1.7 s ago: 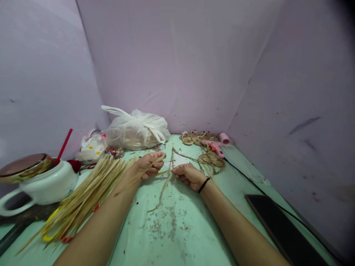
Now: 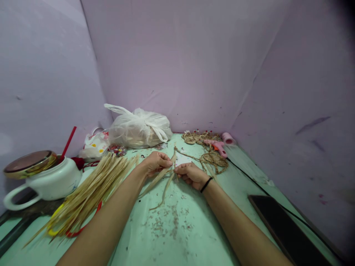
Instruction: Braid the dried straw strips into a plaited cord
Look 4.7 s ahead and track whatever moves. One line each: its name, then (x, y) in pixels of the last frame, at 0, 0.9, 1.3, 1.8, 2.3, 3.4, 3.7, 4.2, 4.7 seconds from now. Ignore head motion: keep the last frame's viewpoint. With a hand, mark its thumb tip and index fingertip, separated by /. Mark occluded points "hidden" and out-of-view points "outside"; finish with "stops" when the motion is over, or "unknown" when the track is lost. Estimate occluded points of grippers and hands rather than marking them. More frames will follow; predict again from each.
plaited straw cord with loose ends: (174, 169) (173, 170) (173, 170) (173, 170) (175, 159) (177, 173) stops
dried straw strip: (155, 182) (153, 195) (156, 201) (154, 200) hidden hidden hidden hidden hidden
left hand: (175, 165)/(168, 164) (170, 176)/(170, 176) (170, 169)/(171, 171) (171, 176)/(169, 175) (179, 182)/(179, 178) (176, 176)/(176, 180) (178, 178)/(179, 181) (179, 180)/(181, 183) (177, 176)/(178, 181)
right hand: (175, 171)/(176, 173) (175, 172)/(175, 175) (173, 172)/(175, 175) (175, 174)/(175, 175) (179, 176)/(182, 174) (179, 177)/(179, 178) (180, 180)/(180, 179) (182, 180)/(182, 177) (182, 177)/(182, 180)

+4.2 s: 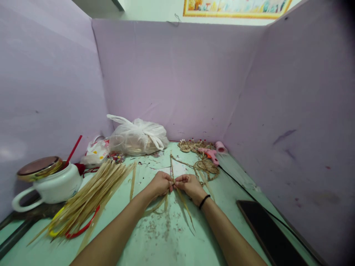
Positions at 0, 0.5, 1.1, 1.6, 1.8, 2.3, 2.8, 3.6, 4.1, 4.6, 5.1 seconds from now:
left hand: (173, 185)/(174, 188) (172, 182)/(172, 186) (172, 183)/(169, 186) (169, 181)/(167, 183) (170, 181)/(169, 183) (171, 184)/(170, 185) (166, 184)/(165, 188) (168, 183)/(167, 183) (167, 182)/(166, 185) (174, 191)/(176, 187) (171, 184)/(171, 185)
right hand: (175, 185)/(175, 183) (176, 183)/(176, 186) (176, 184)/(176, 185) (172, 188)/(169, 188) (175, 184)/(175, 188) (173, 184)/(174, 185) stops

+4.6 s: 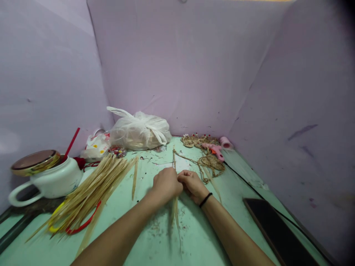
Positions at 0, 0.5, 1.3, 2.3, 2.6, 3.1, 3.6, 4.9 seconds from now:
plaited straw cord with loose ends: (175, 168) (176, 172) (176, 177) (178, 177) (178, 177) (177, 177) stops
left hand: (178, 188)/(180, 184) (175, 180)/(174, 181) (176, 181)/(177, 184) (178, 184)/(177, 183) (176, 184)/(178, 184) (176, 184)/(177, 184) (177, 182)/(176, 184) (173, 182)/(172, 183)

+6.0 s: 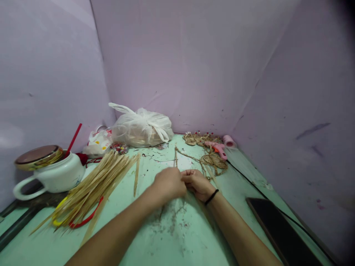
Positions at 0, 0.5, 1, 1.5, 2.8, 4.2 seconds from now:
plaited straw cord with loose ends: (177, 166) (177, 175) (178, 175) (175, 175) (176, 169) (175, 177)
left hand: (181, 186)/(181, 186) (177, 179)/(179, 182) (177, 181)/(174, 180) (176, 178)/(171, 179) (175, 184)/(175, 188) (175, 182)/(172, 183)
right hand: (179, 180)/(180, 179) (179, 181)/(179, 179) (184, 181)/(181, 183) (181, 176)/(182, 181) (177, 183)/(179, 181) (179, 184)/(181, 190)

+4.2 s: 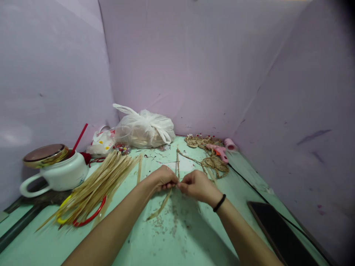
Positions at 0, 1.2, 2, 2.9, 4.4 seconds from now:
plaited straw cord with loose ends: (178, 179) (178, 169) (180, 181) (179, 180) (177, 182)
left hand: (178, 184)/(175, 185) (181, 193)/(183, 190) (179, 183)/(179, 184) (178, 186)/(176, 187) (177, 188)/(177, 189)
right hand: (182, 186)/(184, 191) (182, 185)/(183, 184) (186, 189)/(187, 191) (182, 184)/(186, 188) (180, 188)/(178, 188)

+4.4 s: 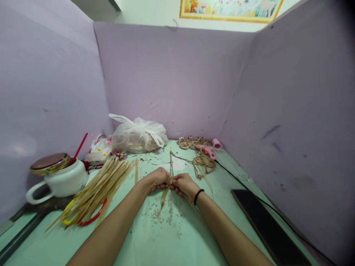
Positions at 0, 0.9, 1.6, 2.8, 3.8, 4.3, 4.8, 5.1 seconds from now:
left hand: (172, 184)/(172, 185) (168, 185)/(166, 187) (170, 175)/(169, 179) (173, 184)/(168, 184) (157, 146)/(158, 149) (134, 145)/(133, 141) (153, 124)/(153, 125) (194, 52)/(192, 58)
right hand: (174, 185)/(173, 184) (174, 185)/(174, 188) (175, 184)/(175, 185) (175, 187)/(175, 192) (173, 183)/(176, 186) stops

